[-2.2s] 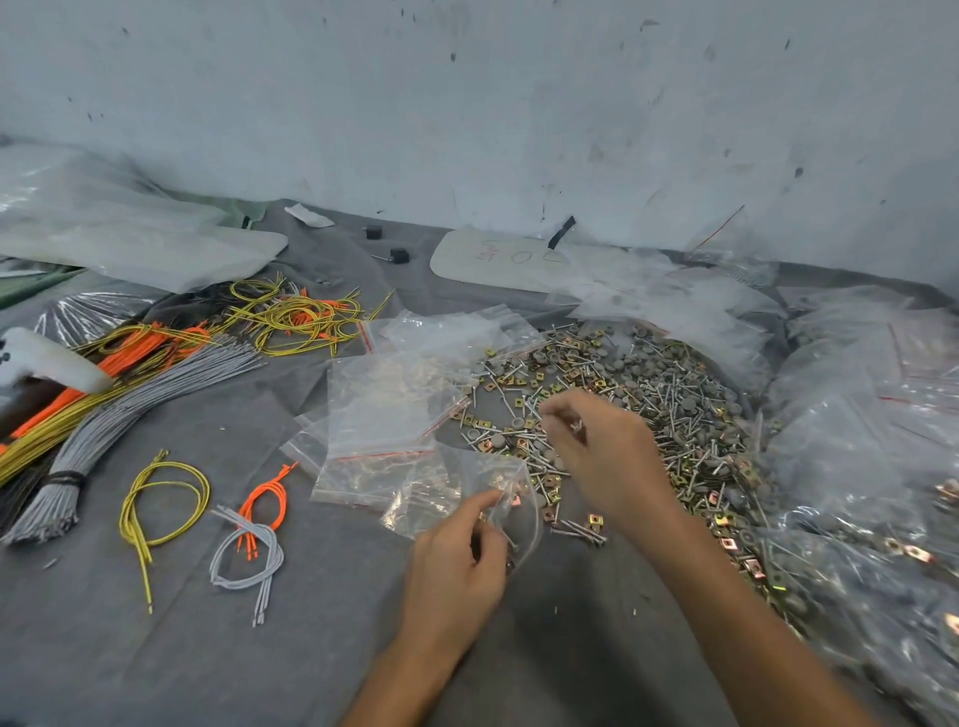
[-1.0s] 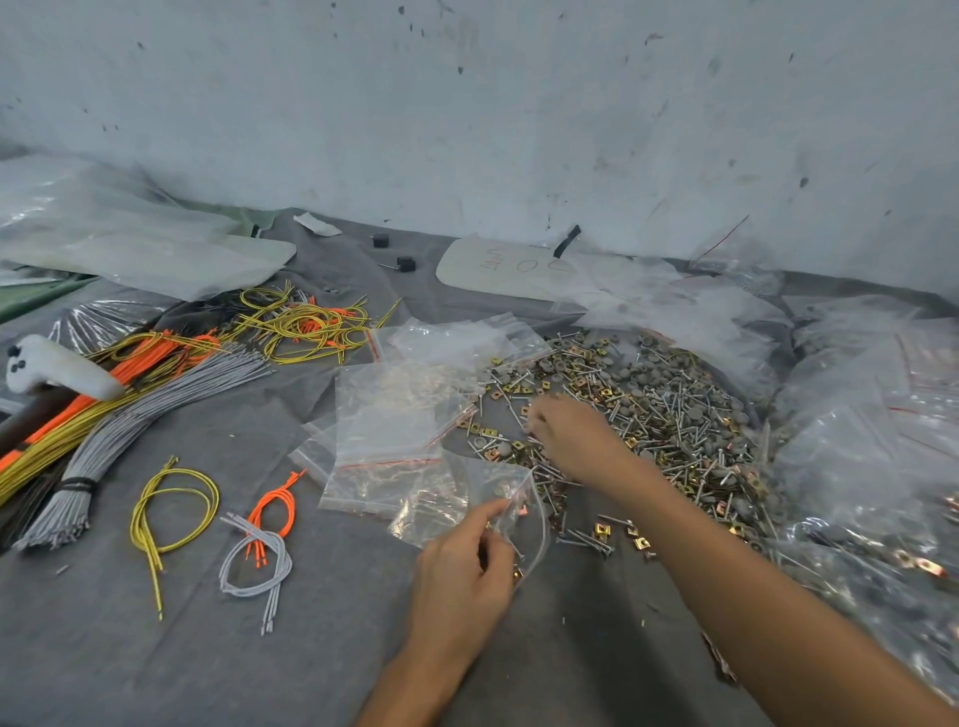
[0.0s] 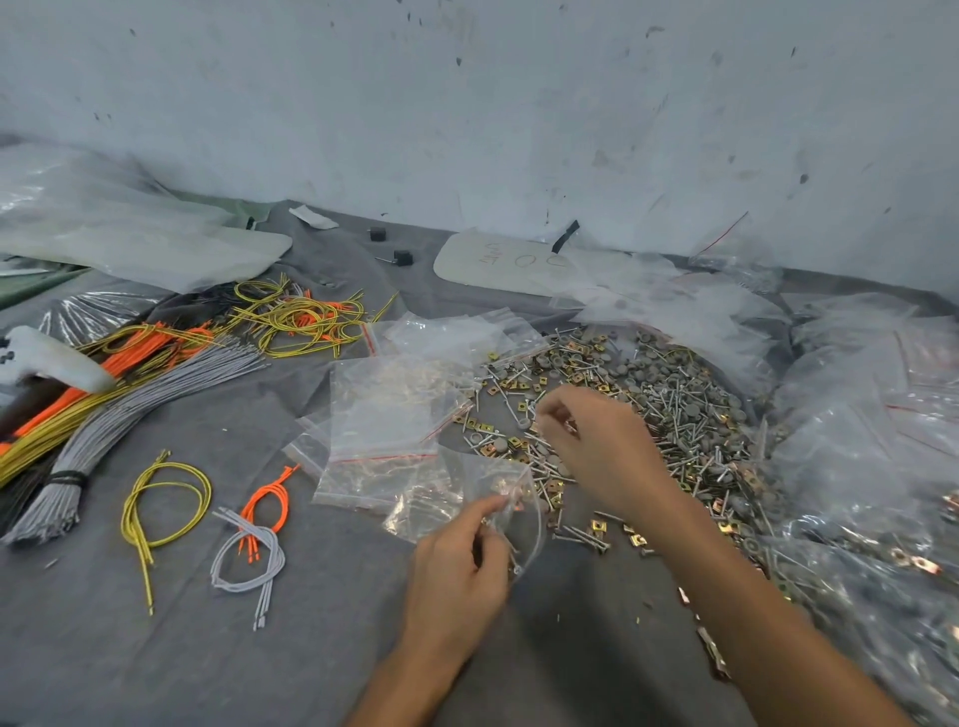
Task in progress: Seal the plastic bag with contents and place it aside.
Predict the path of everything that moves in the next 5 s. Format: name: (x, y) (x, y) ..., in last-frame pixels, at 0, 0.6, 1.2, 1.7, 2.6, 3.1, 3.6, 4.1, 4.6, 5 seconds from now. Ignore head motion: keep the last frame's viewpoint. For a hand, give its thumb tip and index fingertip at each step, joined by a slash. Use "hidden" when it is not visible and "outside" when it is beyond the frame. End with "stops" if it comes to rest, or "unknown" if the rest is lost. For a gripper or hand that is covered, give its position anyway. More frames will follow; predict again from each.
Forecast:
left hand: (494, 528)/(507, 496) (491, 529)/(507, 493) (493, 531)/(504, 495) (494, 529)/(507, 498) (491, 530)/(504, 497) (497, 533)/(509, 497) (501, 532)/(516, 504) (507, 545)/(523, 514) (503, 552)/(520, 508) (501, 549)/(514, 506)
right hand: (540, 415)/(537, 419) (522, 403)/(530, 409) (543, 551)/(558, 554) (569, 468)/(565, 472) (567, 457)/(575, 469) (546, 549)/(566, 565) (516, 570)/(525, 572) (608, 474)/(601, 474) (599, 362)/(599, 350) (601, 370)/(606, 369)

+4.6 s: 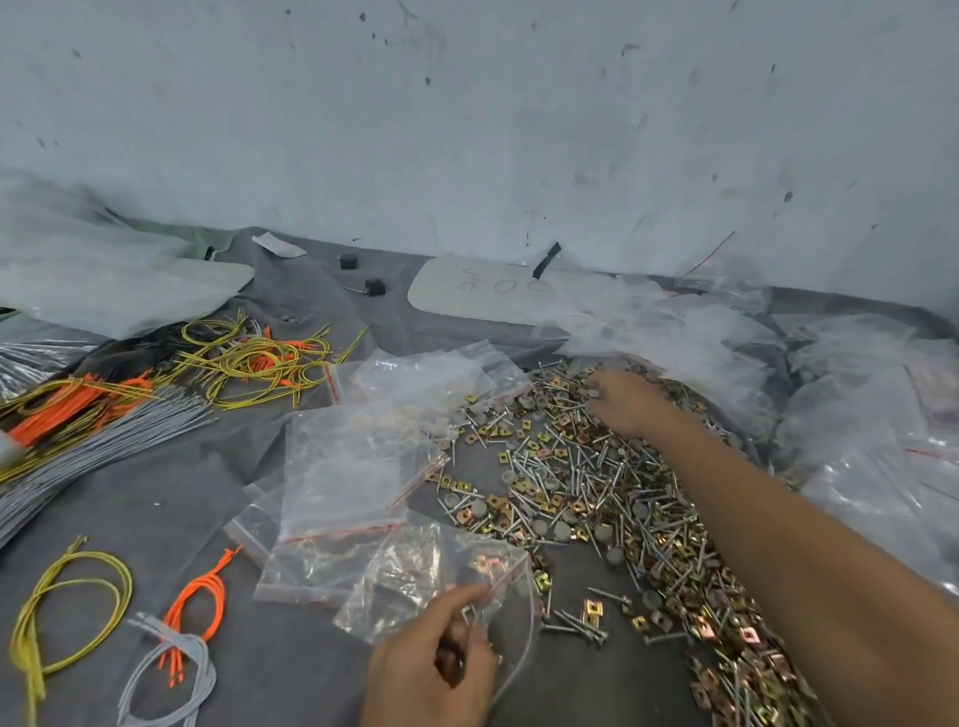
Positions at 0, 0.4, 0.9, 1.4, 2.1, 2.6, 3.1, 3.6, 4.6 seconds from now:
clear zip bag with red strip: (432, 577) (429, 573) (432, 572) (430, 574) (428, 579) (421, 583) (409, 582) (405, 585) (429, 575)
left hand: (483, 646)/(501, 600) (481, 647)/(494, 596) (483, 644)/(496, 590) (476, 644)/(492, 591) (477, 630)/(491, 592) (463, 625)/(481, 584) (458, 628)/(485, 591) (460, 624)/(479, 579) (478, 631)/(483, 585)
right hand: (587, 400)/(586, 386) (589, 408)/(595, 407) (589, 416)/(592, 411) (598, 399)/(596, 403) (510, 633)/(490, 620) (487, 618)/(499, 617) (484, 619)/(472, 601) (454, 617)/(449, 611) (603, 420)/(597, 432)

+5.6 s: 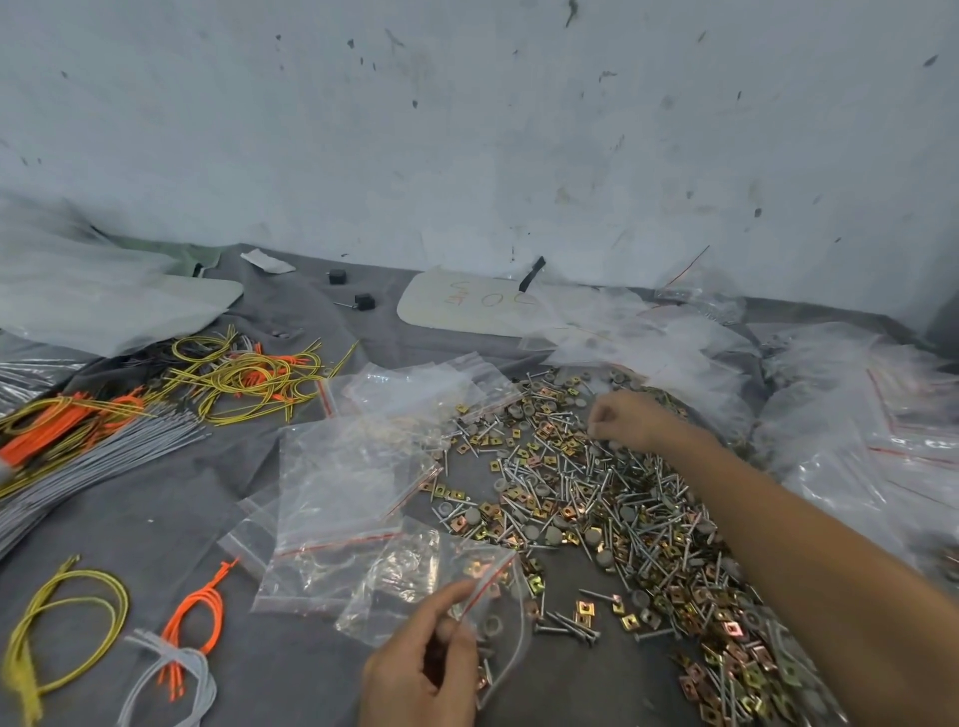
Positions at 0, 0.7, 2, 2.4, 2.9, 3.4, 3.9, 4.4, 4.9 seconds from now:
left hand: (472, 636)/(479, 588) (465, 633)/(485, 590) (465, 626)/(480, 584) (458, 626)/(482, 588) (463, 624)/(480, 584) (458, 625)/(482, 588) (457, 622)/(478, 585) (461, 623)/(482, 585) (466, 631)/(484, 587)
right hand: (591, 430)/(593, 434) (504, 649)/(509, 628) (623, 437)/(619, 445) (615, 424)/(602, 419) (509, 647)/(508, 640) (621, 426)/(605, 429) (623, 445)/(617, 454) (572, 517)/(565, 518) (495, 638)/(497, 619)

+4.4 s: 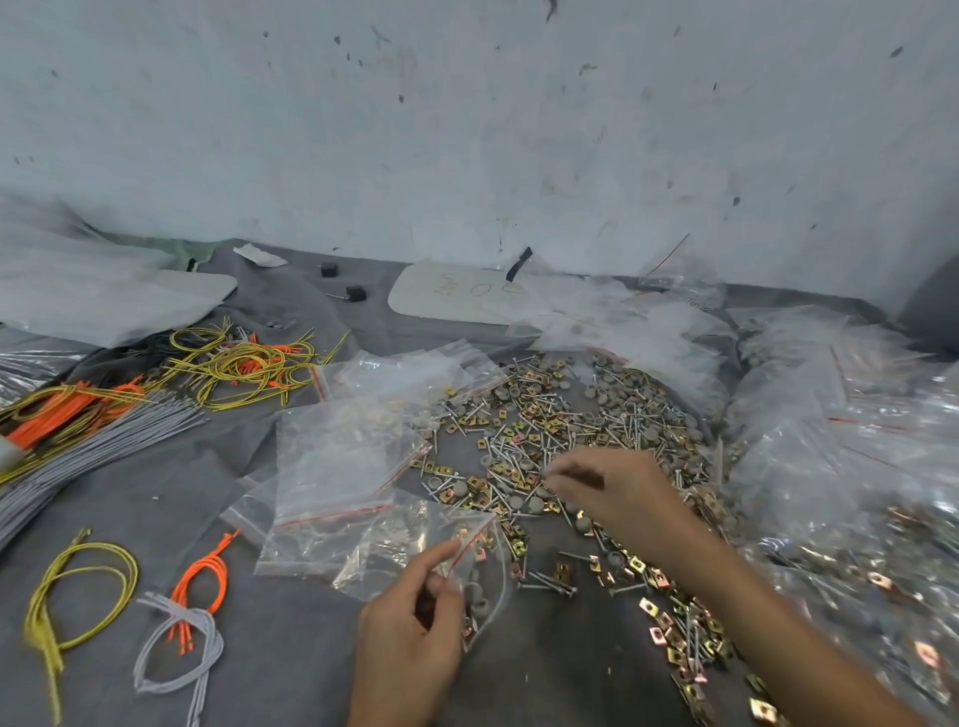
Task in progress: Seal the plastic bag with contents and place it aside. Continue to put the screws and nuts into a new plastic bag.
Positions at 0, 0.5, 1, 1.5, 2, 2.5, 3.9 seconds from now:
clear zip bag with red strip: (417, 544) (417, 546) (443, 550) (489, 543) (571, 544) (546, 607) (562, 638)
left hand: (448, 582)/(466, 544) (452, 584)/(467, 545) (508, 658)/(486, 574) (427, 501)/(428, 486) (482, 493)/(482, 485) (520, 487)/(523, 503) (545, 498)/(544, 508)
right hand: (550, 483)/(544, 484) (478, 590)/(479, 573) (508, 533)/(481, 518) (547, 472)/(513, 458) (725, 466)/(663, 431) (543, 510)/(539, 489) (552, 511)/(561, 499)

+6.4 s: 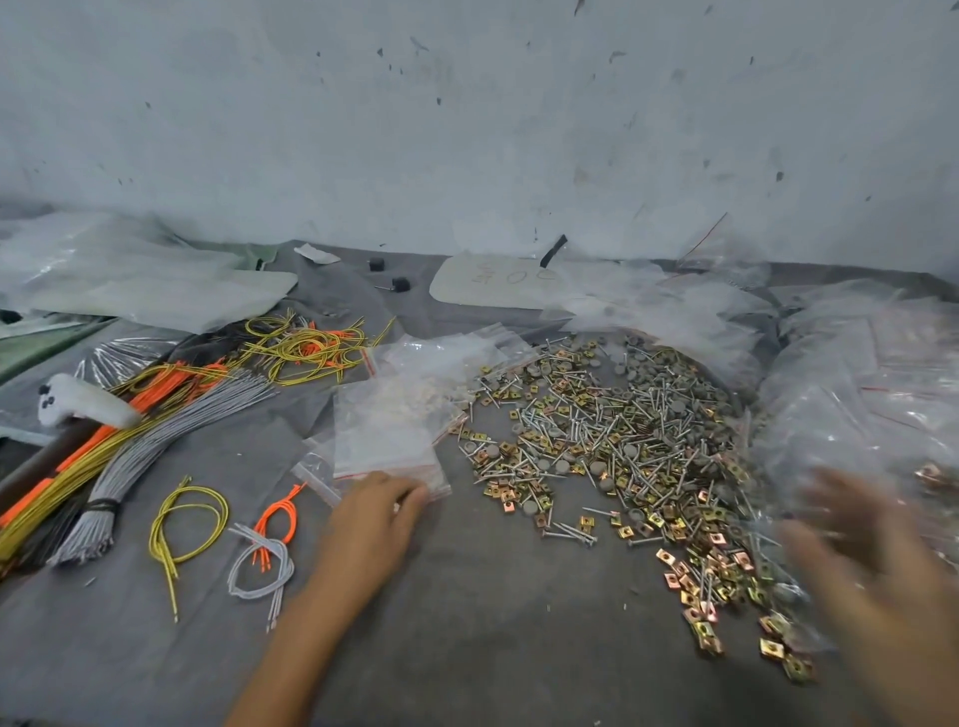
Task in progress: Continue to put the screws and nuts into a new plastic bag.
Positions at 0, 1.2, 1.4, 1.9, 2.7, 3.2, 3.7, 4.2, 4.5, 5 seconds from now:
clear zip bag: hidden (456, 527) (410, 525) (397, 519) (397, 518) (403, 518) (406, 519) (413, 519) (411, 521) (411, 513)

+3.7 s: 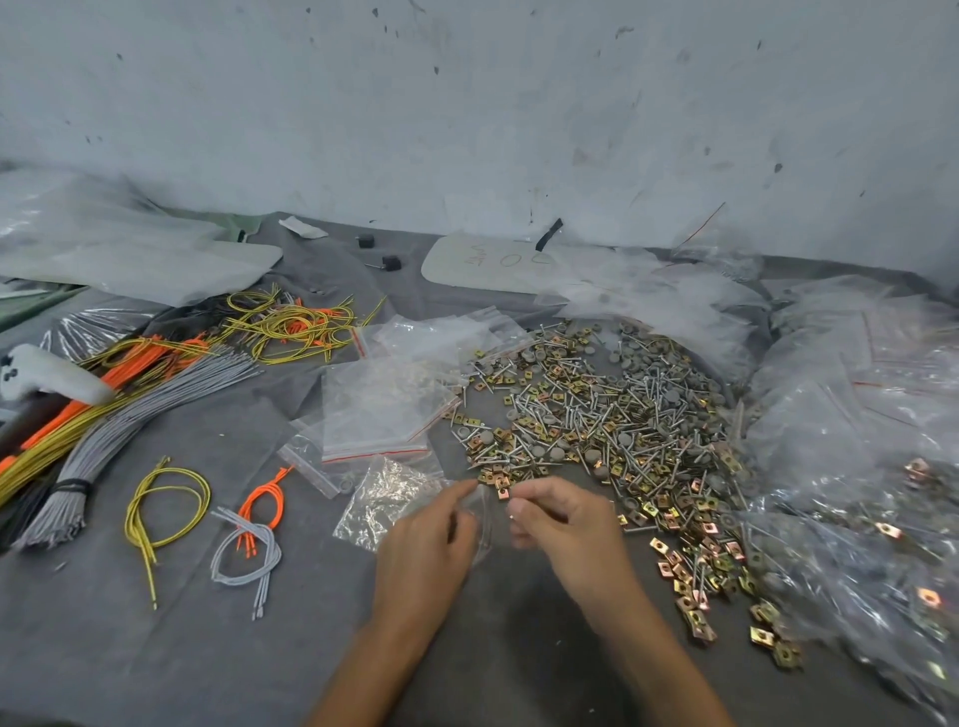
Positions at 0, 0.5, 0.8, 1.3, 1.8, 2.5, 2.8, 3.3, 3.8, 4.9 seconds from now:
clear zip bag: (397, 504) (404, 504) (402, 506) (401, 498) (412, 474) (418, 471) stops
left hand: (466, 509)/(480, 479) (464, 510)/(478, 474) (466, 510)/(480, 472) (472, 493)/(478, 457) (491, 476)/(497, 436) (478, 481)/(489, 443) stops
right hand: (517, 505)/(510, 495) (498, 491)/(508, 492) (542, 476)/(534, 471) (536, 497)/(533, 500) (531, 483)/(527, 488) (496, 506)/(491, 497) (493, 504)/(485, 490) (579, 514)/(576, 512) (578, 494)/(571, 502) (540, 469)/(528, 451)

